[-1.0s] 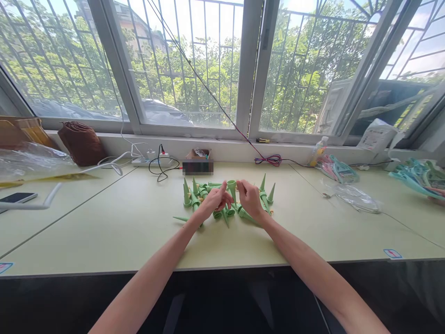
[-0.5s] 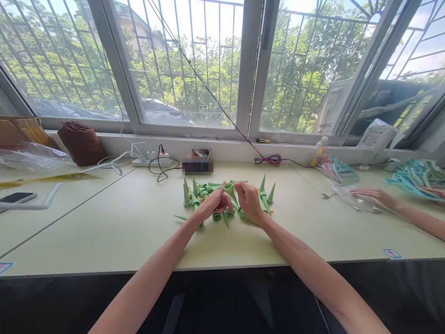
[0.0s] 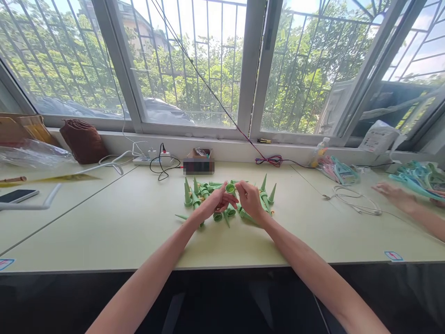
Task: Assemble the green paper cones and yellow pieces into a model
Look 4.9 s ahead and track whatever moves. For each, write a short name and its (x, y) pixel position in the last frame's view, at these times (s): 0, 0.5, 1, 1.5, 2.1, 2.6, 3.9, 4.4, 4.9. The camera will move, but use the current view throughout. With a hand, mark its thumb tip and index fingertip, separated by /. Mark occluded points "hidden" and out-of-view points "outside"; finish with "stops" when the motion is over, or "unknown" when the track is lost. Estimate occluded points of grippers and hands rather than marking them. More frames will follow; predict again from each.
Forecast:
left hand: (228, 181)/(237, 204) (234, 190)/(227, 200) (237, 196)/(231, 196) (235, 194)/(234, 190) (230, 187)/(229, 191) (231, 187)/(228, 194) (231, 189)/(230, 191) (231, 188)/(230, 195) (230, 185)/(228, 196)
right hand: (238, 184)/(241, 195) (236, 184)/(243, 195) (236, 185)/(241, 196) (235, 185)/(240, 196) (230, 190)/(232, 194) (231, 191)/(235, 196) (228, 192)/(233, 197) (227, 193)/(233, 197) (226, 197)/(231, 200)

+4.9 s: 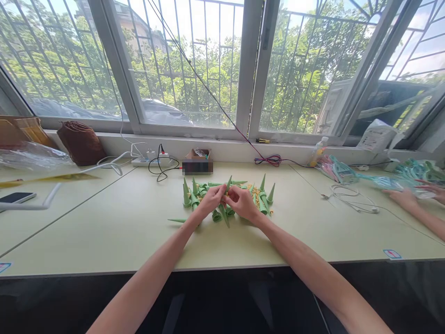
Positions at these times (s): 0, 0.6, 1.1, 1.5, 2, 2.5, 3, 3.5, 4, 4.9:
green paper cone: (228, 185) (227, 185) (227, 185) (226, 184) (224, 181) (230, 193) hidden hidden hidden hidden
right hand: (225, 197)/(231, 200) (227, 195)/(231, 201) (226, 194)/(231, 202) (227, 190)/(231, 201) (235, 183)/(237, 196) (241, 183)/(240, 188) (243, 183)/(242, 188) (244, 194)/(243, 196) (246, 200)/(246, 202) (245, 202)/(245, 203)

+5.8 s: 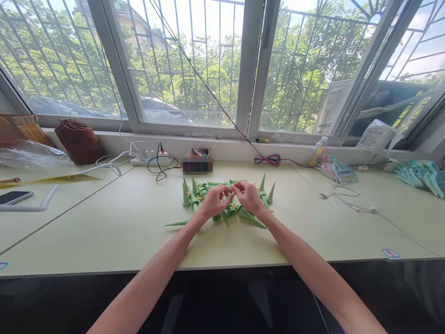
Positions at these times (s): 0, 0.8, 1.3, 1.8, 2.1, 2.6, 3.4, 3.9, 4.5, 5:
left hand: (234, 195)/(232, 196) (233, 191)/(233, 192) (232, 188)/(231, 189) (232, 192)/(230, 196) (233, 198)/(230, 200) (234, 204)/(231, 201) (230, 194)/(229, 190) (221, 184)/(222, 185) (224, 184)/(224, 185) (227, 184)/(226, 185)
right hand: (232, 187)/(232, 191) (234, 185)/(234, 188) (233, 184)/(230, 187) (239, 182)/(237, 184) (238, 181)/(239, 188) (244, 176)/(243, 179) (236, 182)/(235, 187) (232, 187)/(231, 187) stops

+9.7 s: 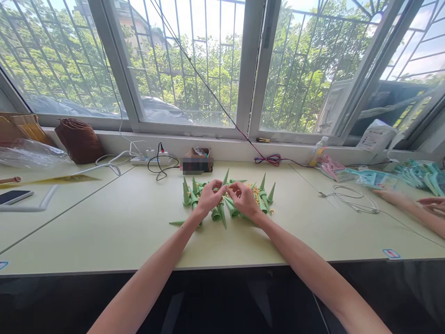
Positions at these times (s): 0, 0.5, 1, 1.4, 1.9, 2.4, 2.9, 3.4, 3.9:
green paper cone: (225, 179) (225, 179) (226, 180) (227, 180) (234, 183) (235, 183) (232, 186) stops
left hand: (228, 185)/(224, 187) (228, 185)/(224, 187) (229, 185)/(225, 188) (230, 186)/(226, 188) (235, 192)/(231, 194) (232, 189)/(230, 193) (227, 186)/(225, 192) (226, 188)/(224, 193) (230, 192)/(230, 190)

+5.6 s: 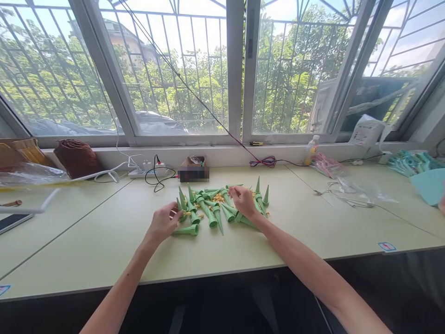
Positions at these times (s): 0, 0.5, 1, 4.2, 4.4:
left hand: (184, 211)/(179, 215) (183, 211)/(177, 216) (187, 209)/(179, 215) (203, 212)/(202, 205) (214, 194)/(212, 199)

